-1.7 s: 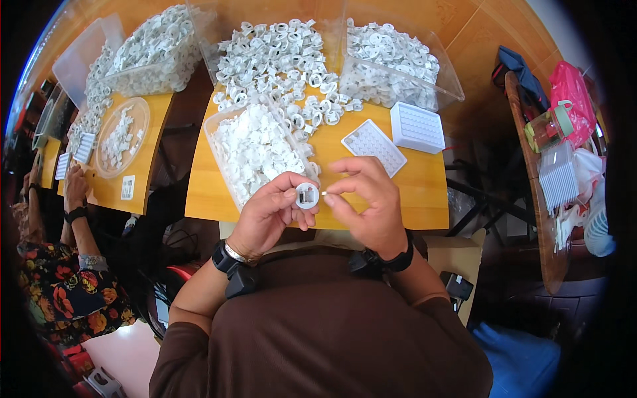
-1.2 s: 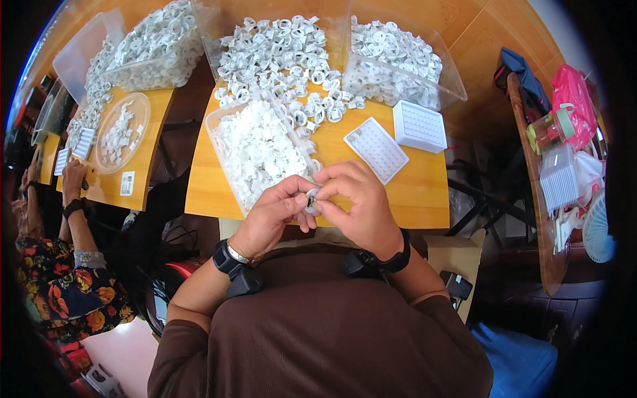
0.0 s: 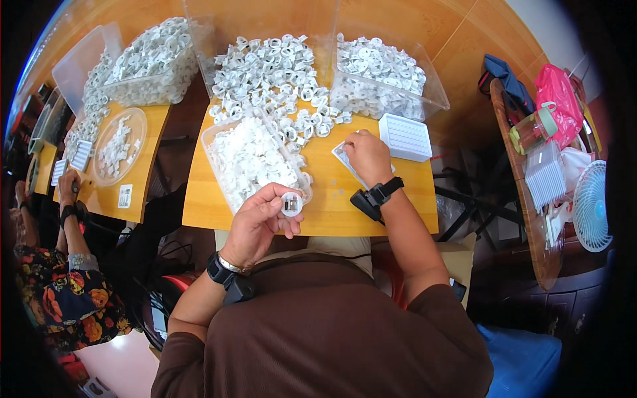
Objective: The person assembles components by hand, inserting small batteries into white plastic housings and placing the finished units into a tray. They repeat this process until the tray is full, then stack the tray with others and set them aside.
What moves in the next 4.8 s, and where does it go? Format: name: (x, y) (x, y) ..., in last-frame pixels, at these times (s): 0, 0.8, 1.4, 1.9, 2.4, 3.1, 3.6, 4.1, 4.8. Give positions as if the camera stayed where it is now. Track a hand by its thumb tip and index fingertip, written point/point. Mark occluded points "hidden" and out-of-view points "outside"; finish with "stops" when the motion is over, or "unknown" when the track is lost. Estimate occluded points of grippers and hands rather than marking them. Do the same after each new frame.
round white plastic housing: (291, 204) (301, 203) (302, 201) (304, 204) (306, 205) (303, 203) (239, 179) (235, 182) (242, 183)
small button battery: hidden (319, 179) (313, 191) (308, 201) (309, 200) (304, 198) hidden hidden hidden
left hand: (277, 197)/(295, 198) (287, 195)/(304, 196) (293, 195)/(306, 195) (294, 198)/(307, 199) (298, 200)/(311, 198) (295, 202)/(305, 199) (224, 179)/(240, 171) (219, 181)/(235, 174) unknown
right hand: (347, 147)/(349, 146) (325, 186)/(326, 179) (318, 206)/(315, 204) (317, 202)/(318, 197) (313, 205)/(316, 202) (307, 202)/(310, 196) (300, 161)/(299, 155) (290, 180)/(293, 182) (280, 173)/(282, 175)

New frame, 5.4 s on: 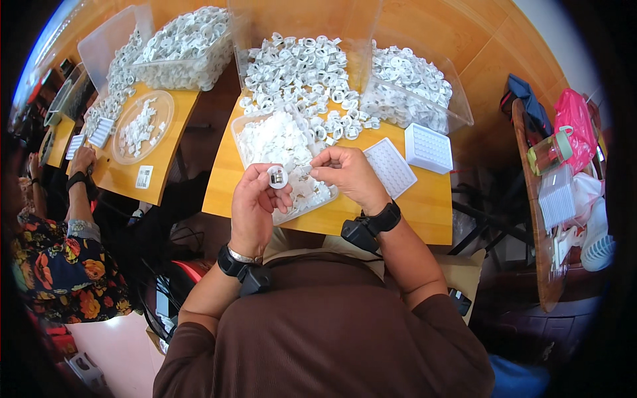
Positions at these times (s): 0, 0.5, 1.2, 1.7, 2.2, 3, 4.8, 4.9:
round white plastic housing: (280, 178) (298, 181) (318, 189) (314, 190) (323, 187) (328, 191) (420, 53) (423, 53)
small white plastic cover: (307, 171) (318, 178) (318, 187) (315, 188) (322, 185) hidden hidden hidden
right hand: (312, 172)/(312, 168) (326, 178)/(320, 170) (326, 187)/(324, 181) (323, 191)/(323, 186) (332, 184)/(335, 178) (336, 192)/(336, 182) (427, 73)/(430, 62) (442, 64)/(446, 53)

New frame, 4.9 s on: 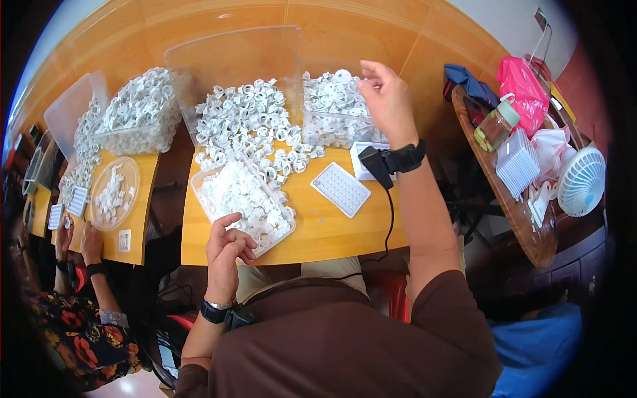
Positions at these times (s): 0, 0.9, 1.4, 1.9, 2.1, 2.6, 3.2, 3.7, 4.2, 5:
round white plastic housing: hidden hidden (274, 213) (281, 224) (282, 226) (280, 229) (271, 229) (271, 228) stops
left hand: (238, 242)/(239, 216) (235, 242)/(240, 220) (262, 216)/(276, 212) (268, 223)/(284, 217) (268, 224)/(284, 218) (267, 225)/(276, 218) (262, 227)/(270, 222) (261, 226)/(270, 221) unknown
right hand: (362, 82)/(364, 70) (285, 176)/(287, 175) (283, 222)/(280, 215) (285, 233)/(283, 214) (289, 233)/(282, 213) (287, 237)/(274, 215) (328, 179)/(329, 176) (316, 181)/(319, 179) (314, 182)/(318, 180) (289, 227)/(291, 225)

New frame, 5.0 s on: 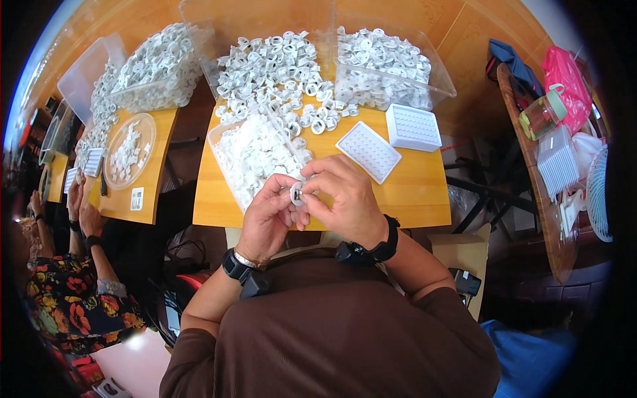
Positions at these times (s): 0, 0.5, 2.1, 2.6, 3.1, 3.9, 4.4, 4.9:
round white plastic housing: (298, 193) (299, 196) (334, 195) stops
white battery tray: (368, 151) (368, 151) (371, 150) (369, 141) (412, 123) (419, 124) stops
stack of filled battery trays: (557, 152) (557, 152) (557, 152) (557, 152) (557, 152) (557, 152) (558, 143) (550, 141)
right hand: (311, 192)/(314, 190) (308, 195)/(314, 196) (358, 180)/(361, 173) (392, 167)/(390, 166) (430, 141)/(427, 141) (513, 136)/(520, 129) (571, 131)/(580, 137) (548, 131)/(559, 145)

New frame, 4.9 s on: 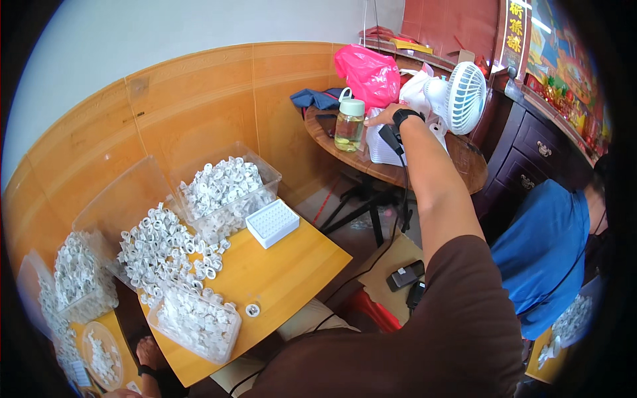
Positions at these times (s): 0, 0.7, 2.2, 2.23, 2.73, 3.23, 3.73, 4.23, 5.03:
stack of filled battery trays: (378, 125) (387, 122) (386, 126) (386, 127) (390, 126) (391, 127) (384, 128) stops
right hand: (366, 126)/(386, 120) (389, 115)/(398, 112) (374, 125)/(385, 127) (374, 125)/(385, 127) (383, 123)/(393, 126) (385, 120)/(392, 124) (383, 121)/(387, 125) (381, 125)/(386, 123) (380, 128)/(389, 126)

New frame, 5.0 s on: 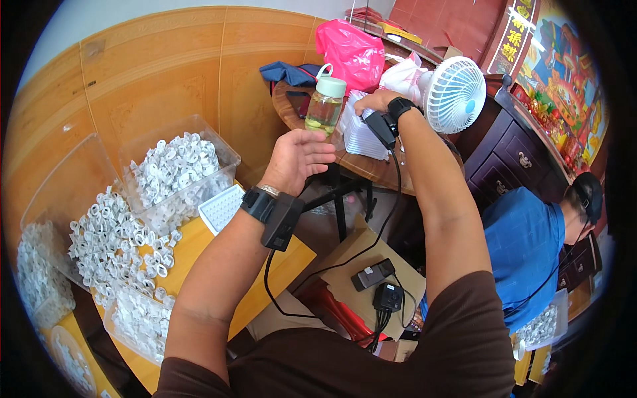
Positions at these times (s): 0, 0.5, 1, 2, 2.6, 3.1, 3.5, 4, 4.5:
stack of filled battery trays: (360, 113) (363, 115) (371, 113) (387, 124) (295, 183) (236, 260) stops
left hand: (306, 132)/(325, 137) (324, 132)/(340, 139) (363, 124)/(375, 132) (375, 115)/(388, 113) (269, 181)/(293, 165) (218, 258)/(233, 242) (221, 261)/(233, 253) (184, 316)/(194, 307) (173, 344)/(185, 335)
right hand: (359, 114)/(369, 113) (364, 115)/(370, 114) (373, 113)/(379, 103) (395, 142)/(392, 105) (305, 214)/(296, 153) (246, 282)/(232, 235) (250, 278)/(234, 235) stops

